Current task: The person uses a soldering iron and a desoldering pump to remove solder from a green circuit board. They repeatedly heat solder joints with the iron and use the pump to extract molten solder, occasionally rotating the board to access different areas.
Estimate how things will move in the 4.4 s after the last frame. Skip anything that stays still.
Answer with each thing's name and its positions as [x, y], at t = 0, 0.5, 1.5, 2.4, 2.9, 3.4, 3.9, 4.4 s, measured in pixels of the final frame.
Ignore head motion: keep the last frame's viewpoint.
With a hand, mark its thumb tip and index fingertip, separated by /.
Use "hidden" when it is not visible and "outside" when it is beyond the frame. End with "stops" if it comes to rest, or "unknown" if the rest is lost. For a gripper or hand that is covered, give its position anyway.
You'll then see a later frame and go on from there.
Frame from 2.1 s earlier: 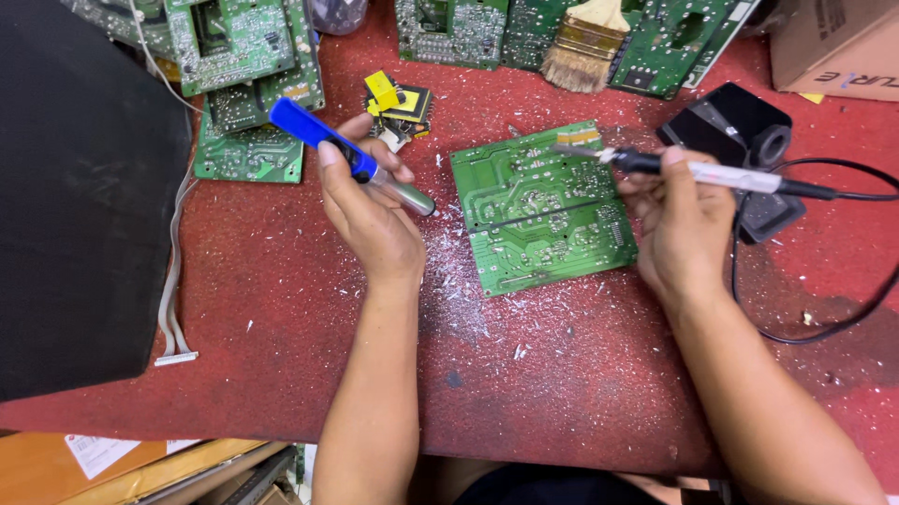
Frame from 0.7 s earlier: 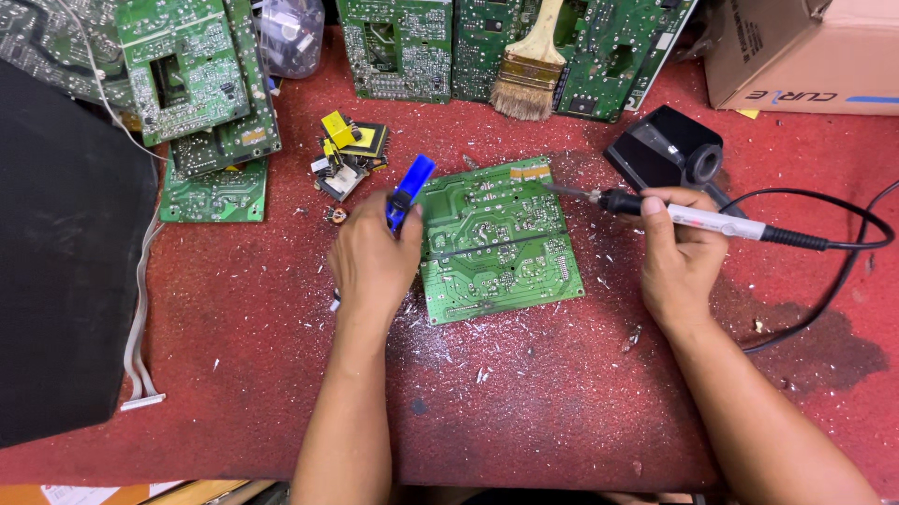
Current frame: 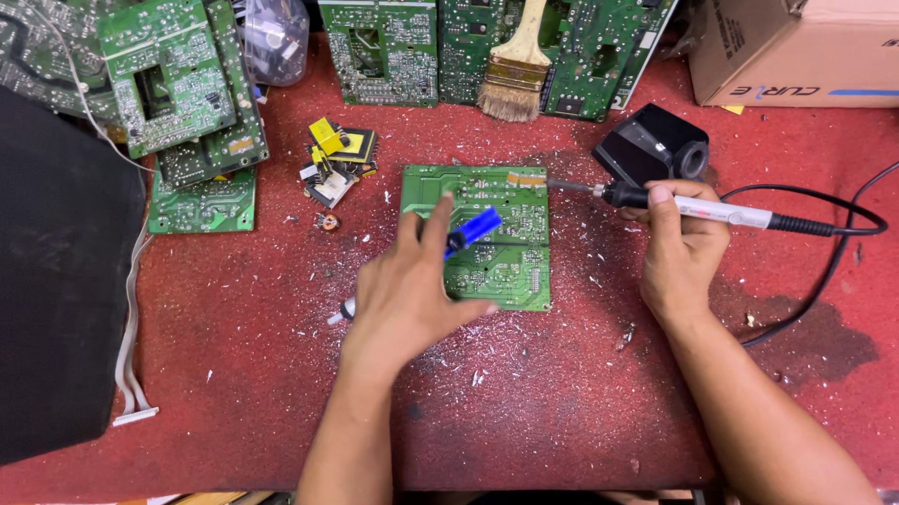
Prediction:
blue desoldering pump: [449, 244] [366, 170] [419, 179] [438, 182] [439, 181] [438, 181] [445, 179] [447, 178]
soldering iron: [680, 205] [657, 204] [666, 205] [669, 205] [670, 209] [660, 215] [648, 227] [634, 245]
left hand: [487, 321]/[444, 200] [345, 175]/[390, 129] [400, 173]/[441, 155] [429, 176]/[465, 158] [431, 176]/[468, 158] [431, 174]/[468, 156] [443, 177]/[477, 158] [448, 180]/[479, 162]
right hand: [660, 186]/[655, 185] [624, 192]/[626, 185] [642, 188]/[640, 191] [642, 191]/[643, 192] [640, 195]/[641, 195] [629, 200]/[632, 198] [612, 212]/[615, 208] [600, 230]/[603, 223]

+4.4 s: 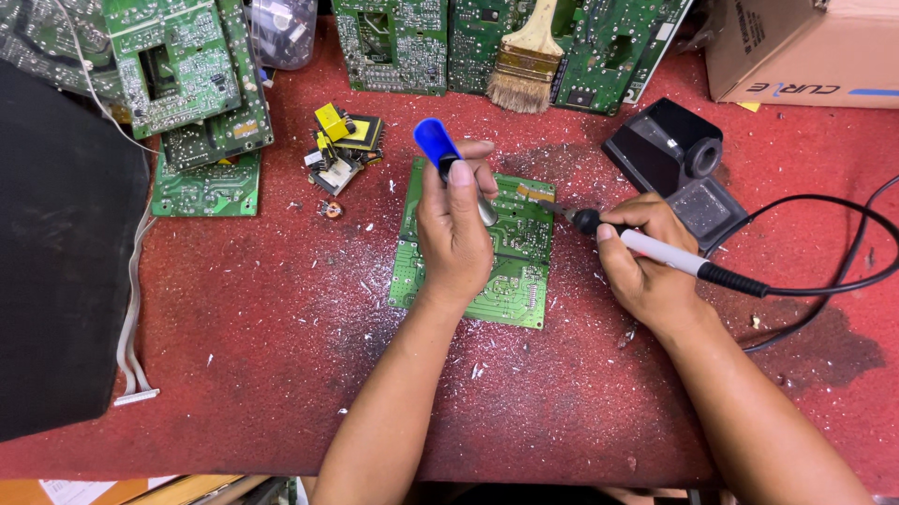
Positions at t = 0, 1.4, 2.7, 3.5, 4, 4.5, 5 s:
blue desoldering pump: [452, 170] [455, 172] [480, 162] [414, 132] [408, 180] [403, 179] [434, 175]
soldering iron: [641, 243] [660, 217] [667, 207] stops
left hand: [453, 171]/[485, 154] [456, 175]/[489, 151] [490, 145]/[480, 128] [432, 130]/[383, 77] [357, 206]/[452, 196] [351, 164]/[371, 111] [391, 157]/[413, 114]
right hand: [606, 226]/[610, 219] [625, 204]/[627, 199] [630, 194]/[629, 196] [636, 187]/[636, 195] stops

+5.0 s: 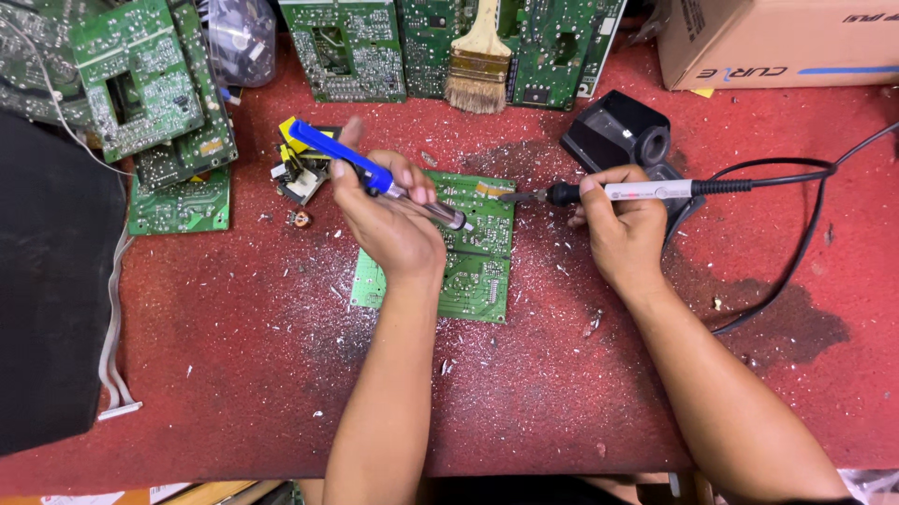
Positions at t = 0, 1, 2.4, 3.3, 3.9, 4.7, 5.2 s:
green circuit board with orange strips: [448, 248] [448, 248] [448, 248] [448, 248] [448, 248] [448, 248] [371, 267]
blue desoldering pump: [381, 180] [395, 160] [416, 155] [358, 154] [254, 226] [257, 221] [255, 218]
soldering iron: [621, 191] [622, 193] [618, 196] [655, 189] [625, 200] [592, 225] [568, 238]
left hand: [335, 164]/[356, 122] [363, 156]/[391, 129] [423, 150]/[424, 123] [357, 159]/[386, 123] [211, 220]/[160, 176] [224, 219]/[250, 185] [223, 216]/[255, 186]
right hand: [588, 181]/[587, 182] [587, 180]/[588, 182] [584, 187]/[583, 189] [622, 172]/[615, 173] [597, 184]/[600, 187] [573, 214]/[553, 210] [551, 230]/[530, 223]

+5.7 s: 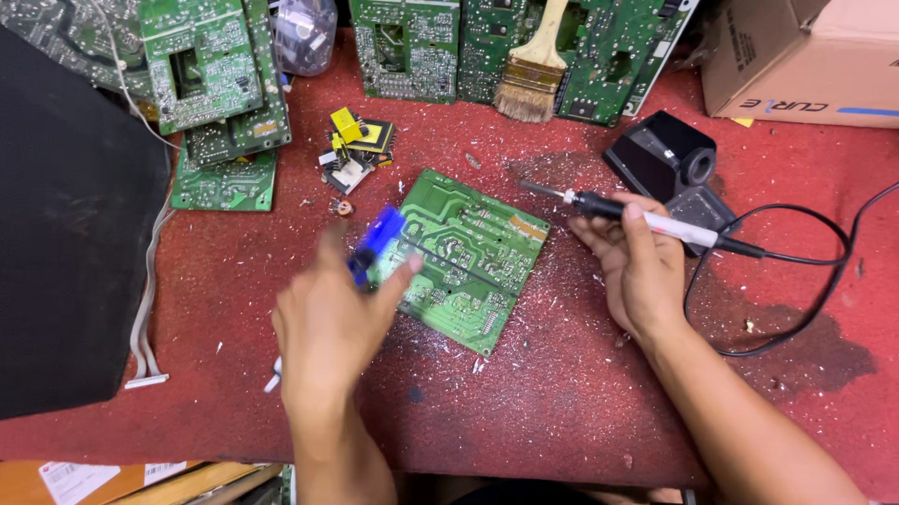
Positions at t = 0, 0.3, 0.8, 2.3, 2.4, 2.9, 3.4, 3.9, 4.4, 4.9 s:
green circuit board with orange strips: [458, 261] [466, 254] [483, 219] [476, 199] stops
blue desoldering pump: [357, 269] [394, 301] [400, 252] [515, 207] [512, 206] [506, 200] [506, 196] [509, 196] stops
soldering iron: [643, 219] [626, 217] [628, 217] [671, 278] [672, 278] [671, 281] [667, 288] [645, 314] [643, 310] [656, 298]
left hand: [417, 259]/[341, 230] [425, 287]/[374, 242] [417, 251]/[382, 211] [518, 211]/[537, 188] [517, 211]/[536, 188] [512, 207]/[531, 184] [513, 202]/[534, 181] [514, 204]/[536, 182] stops
right hand: [635, 208]/[616, 195] [615, 210]/[598, 199] [618, 205]/[600, 190] [626, 276]/[634, 264] [627, 273]/[634, 264] [625, 277]/[633, 266] [620, 281]/[626, 265] [600, 300]/[608, 281] [604, 299]/[608, 280] [611, 289]/[620, 274]

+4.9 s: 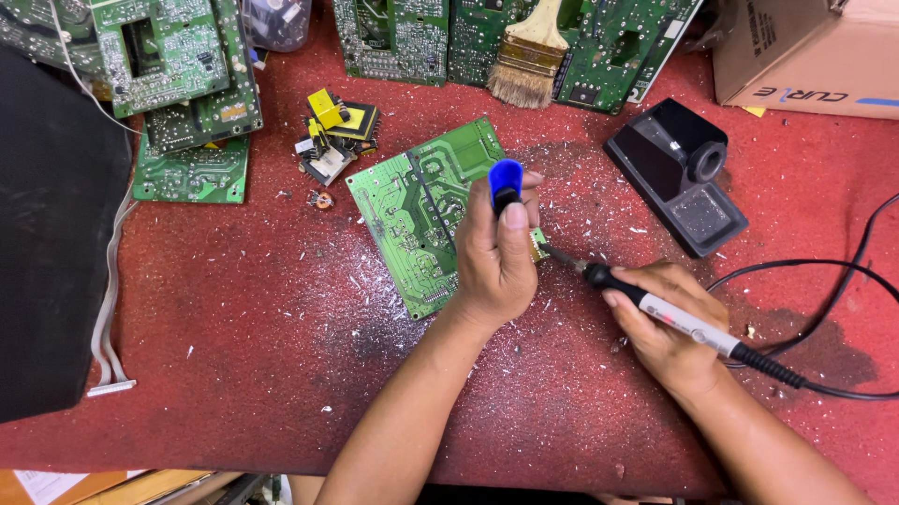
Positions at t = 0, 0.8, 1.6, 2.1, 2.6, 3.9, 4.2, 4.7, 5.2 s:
blue desoldering pump: [507, 198] [483, 188] [427, 188] [399, 199] [414, 193] [427, 200] [443, 194] [458, 199] [459, 196]
soldering iron: [656, 306] [662, 298] [721, 257] [703, 253] [702, 249] [686, 255] [683, 254] [682, 252] [679, 243]
left hand: [511, 210]/[535, 182] [510, 193]/[501, 154] [416, 185]/[461, 169] [374, 168]/[368, 124] [374, 164]/[409, 131] [417, 183]/[452, 172] [451, 195]/[481, 189] [471, 202]/[496, 192] [477, 201]/[498, 190]
right hand: [609, 295]/[618, 279] [616, 281]/[619, 271] [688, 239]/[677, 233] [671, 237]/[661, 229] [676, 235]/[660, 224] [655, 243]/[647, 235] [649, 243]/[643, 236] [649, 239]/[640, 236] [648, 233]/[637, 231]

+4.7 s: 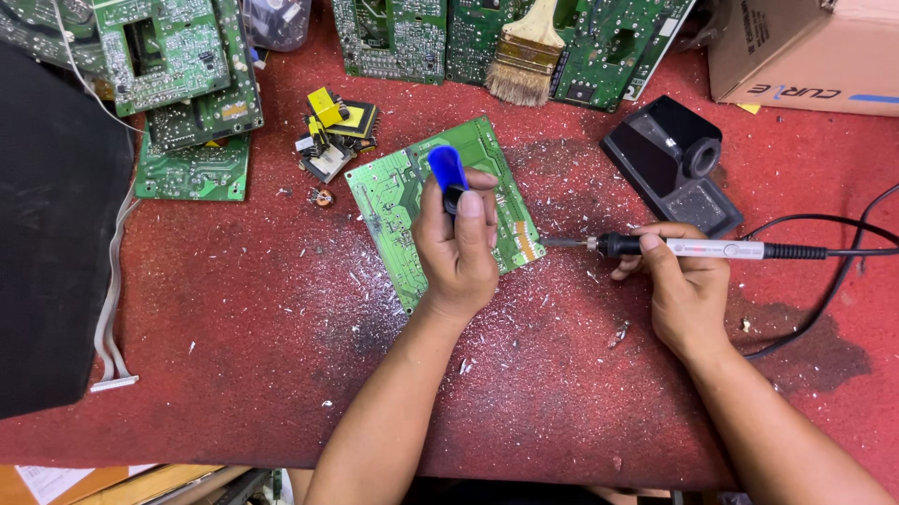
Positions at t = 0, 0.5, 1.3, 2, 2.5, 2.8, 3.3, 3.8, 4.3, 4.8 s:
blue desoldering pump: [455, 195] [457, 191] [458, 190] [452, 188] [453, 187] [451, 188] [447, 190] [451, 176] [405, 172] [387, 179]
soldering iron: [677, 247] [675, 238] [675, 240] [664, 250] [665, 253] [663, 255] [661, 251] [663, 257] stops
left hand: [469, 197]/[493, 187] [474, 196]/[495, 185] [475, 196]/[494, 184] [467, 193]/[487, 181] [470, 194]/[487, 181] [467, 194]/[487, 181] [467, 198]/[484, 185] [475, 176]/[466, 141] [400, 181]/[443, 155] [376, 168]/[379, 122]
right hand: [645, 235]/[636, 232] [643, 229]/[633, 227] [639, 235]/[632, 228] [633, 243]/[625, 238] [633, 244]/[626, 240] [628, 248]/[623, 240] [626, 251]/[621, 237] [623, 256]/[621, 241] stops

